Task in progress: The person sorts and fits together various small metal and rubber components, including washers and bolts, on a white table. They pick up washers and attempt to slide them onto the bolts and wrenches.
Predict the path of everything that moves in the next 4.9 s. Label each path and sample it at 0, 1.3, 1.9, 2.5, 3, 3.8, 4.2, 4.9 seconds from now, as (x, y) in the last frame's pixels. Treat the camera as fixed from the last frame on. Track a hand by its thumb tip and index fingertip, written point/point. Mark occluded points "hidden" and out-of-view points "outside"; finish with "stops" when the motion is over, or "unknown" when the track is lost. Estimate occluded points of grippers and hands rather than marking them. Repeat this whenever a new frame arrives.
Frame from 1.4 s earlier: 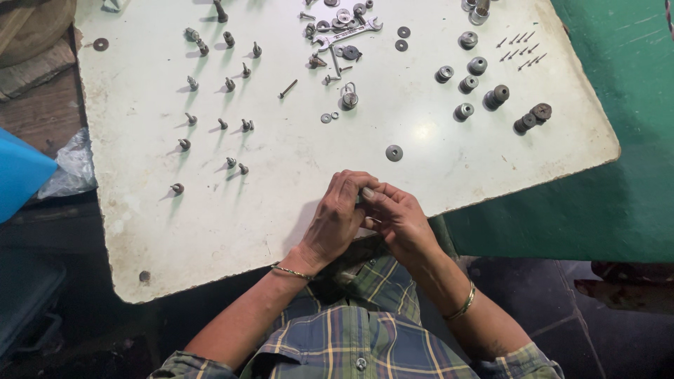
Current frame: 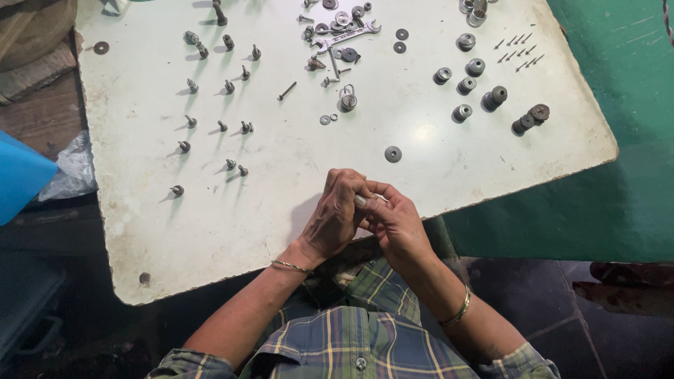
grey metal spool bushing: (363, 200) (369, 190) (396, 191) hidden hidden (436, 55) (435, 60) (432, 66)
left hand: (370, 199)/(363, 192) (384, 212)/(373, 169) (398, 204)/(400, 174) (395, 194)/(396, 181) (401, 177)/(401, 167) (431, 64)/(437, 53) (429, 63)/(434, 59) (429, 77)/(436, 60)
right hand: (365, 198)/(361, 186) (384, 189)/(390, 174) (406, 188)/(414, 174) (412, 184)/(417, 172) (430, 183)/(421, 165) (463, 155)/(483, 143) (457, 154)/(477, 142) (454, 153)/(474, 140)

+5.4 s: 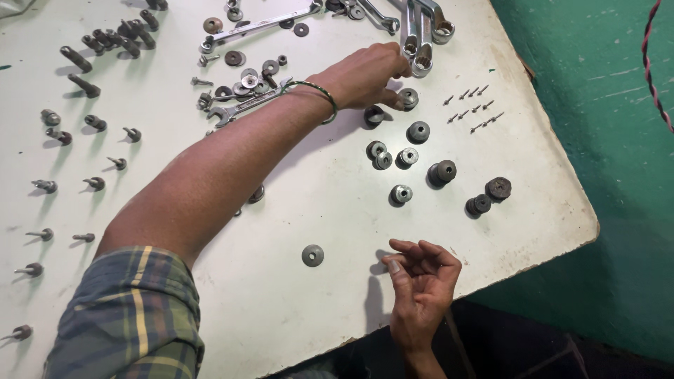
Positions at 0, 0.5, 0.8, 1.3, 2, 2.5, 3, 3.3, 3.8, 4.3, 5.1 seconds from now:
small shiny washer: (382, 160) (382, 160) (382, 160) (382, 160) (384, 155) (383, 143) (377, 145) (377, 144) (379, 146) stops
left hand: (400, 106)/(405, 77) (399, 107)/(407, 91) (404, 102)/(406, 90) (410, 111)/(417, 84) (382, 150)/(373, 146) (374, 156)/(371, 134) (369, 151)/(364, 136) (370, 156)/(368, 136) (373, 149)/(366, 138) (373, 134)/(375, 99) (315, 278)/(306, 260)
right hand: (397, 263)/(421, 246) (395, 261)/(420, 244) (394, 261)/(420, 244) (394, 259)/(420, 243) (393, 259)/(418, 242) (394, 259)/(419, 243) (394, 258)/(419, 242) (395, 259)/(420, 241) (395, 257)/(420, 240) (399, 255)/(425, 239) (397, 274)/(414, 264)

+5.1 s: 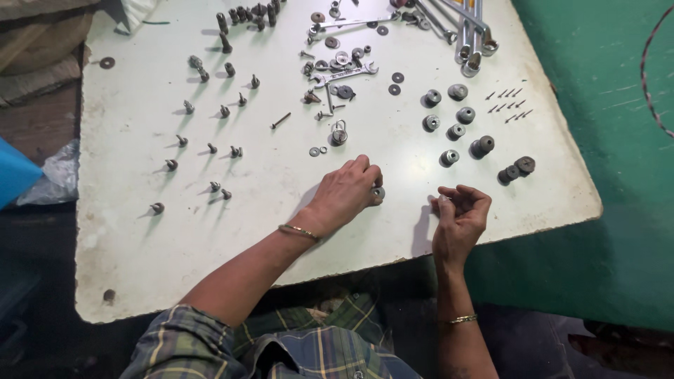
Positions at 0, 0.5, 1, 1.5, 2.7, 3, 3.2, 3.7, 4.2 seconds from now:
large grey washer: (377, 194) (378, 200) (373, 199) (367, 170) (339, 120) (341, 120) (345, 120) stops
silver flat washer: (342, 58) (342, 58) (342, 58) (342, 58) (363, 53) (361, 111) (355, 120) (360, 114) (354, 121)
left hand: (379, 199)/(374, 184) (377, 212)/(372, 192) (376, 212)/(369, 190) (371, 177)/(367, 161) (333, 120)/(332, 107) (335, 122)/(332, 110) (336, 121)/(335, 108) (342, 123)/(341, 110) (344, 123)/(340, 114)
right hand: (445, 196)/(459, 189) (442, 193)/(453, 187) (440, 190)/(447, 185) (437, 178)/(443, 175) (366, 55)/(369, 52) (373, 108)/(370, 105) (368, 116)/(366, 113) (370, 113)/(366, 107) (365, 116)/(360, 112)

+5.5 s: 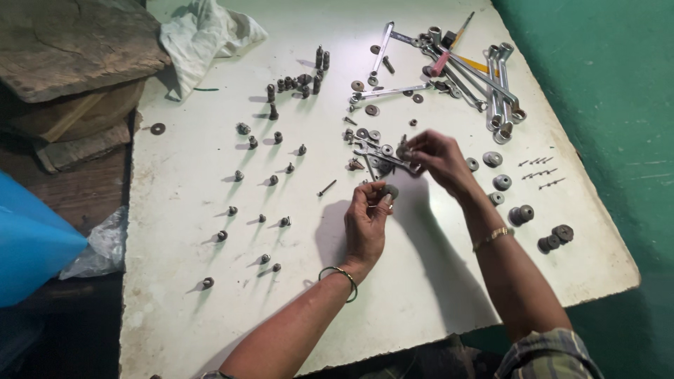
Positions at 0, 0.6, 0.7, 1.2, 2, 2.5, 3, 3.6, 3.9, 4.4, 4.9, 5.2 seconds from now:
large grey washer: (390, 192) (398, 195) (400, 196) (399, 202) (396, 199) (392, 195) (397, 199) (392, 196) stops
silver cupped washer: (404, 151) (408, 200) (411, 201) (407, 180) (401, 150) (404, 197) (407, 184) (411, 169) (413, 185) (413, 191) (403, 193) (403, 193)
left hand: (389, 196)/(384, 185) (394, 201)/(391, 190) (396, 203)/(393, 191) (402, 206)/(396, 195) (398, 202)/(392, 196) (393, 201)/(387, 190) (401, 205)/(395, 192) (396, 201)/(389, 189) stops
right hand: (408, 154)/(406, 148) (411, 199)/(404, 189) (412, 200)/(408, 190) (402, 156)/(400, 150) (407, 146)/(402, 142) (407, 193)/(400, 189) (398, 162)/(386, 153) (413, 168)/(409, 161) (419, 183)/(412, 177) (418, 189)/(412, 183) (384, 152)/(370, 142) (383, 154)/(384, 145)

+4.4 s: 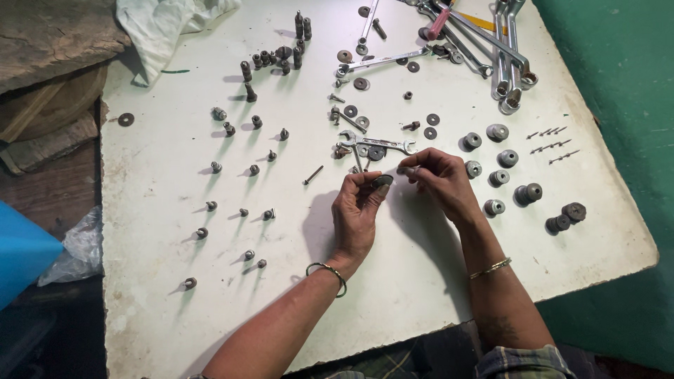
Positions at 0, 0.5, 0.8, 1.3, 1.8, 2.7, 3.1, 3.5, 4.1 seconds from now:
large grey washer: (382, 180) (382, 178) (381, 177) (382, 177) (383, 184) (380, 186) (356, 176) (349, 176) (370, 175)
left hand: (386, 186)/(379, 178) (383, 183)/(378, 176) (384, 184)/(379, 176) (383, 184)/(378, 176) (386, 189)/(384, 170) (384, 191)/(382, 176) (360, 181)/(356, 169) (353, 179)/(348, 167) (372, 179)/(370, 168)
right hand: (411, 169)/(405, 162) (374, 128)/(358, 117) (374, 129)/(374, 120) (403, 171)/(401, 163) (396, 191)/(393, 178) (399, 186)/(395, 177) (452, 144)/(453, 143) (416, 156)/(419, 153) (398, 175)/(405, 164)

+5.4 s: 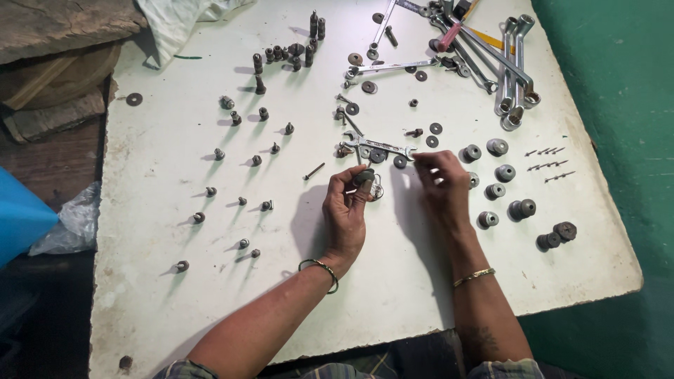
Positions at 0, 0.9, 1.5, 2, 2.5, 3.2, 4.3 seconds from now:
black rubber disc: (377, 155) (380, 155) (382, 156) (388, 218) stops
small dark grey washer: (400, 162) hidden hidden (393, 198) (393, 197) (392, 196) (376, 178)
left hand: (369, 183)/(364, 170) (359, 183)/(355, 173) (359, 183)/(355, 174) (361, 185)/(358, 175) (356, 183)/(354, 174) (353, 182)/(352, 174) (364, 186)/(362, 172)
right hand: (416, 164)/(416, 153) (357, 155)/(371, 152) (381, 161)/(382, 157) (389, 180)/(389, 169) (405, 156)/(403, 151) (397, 209)/(390, 192) (378, 186)/(376, 171)

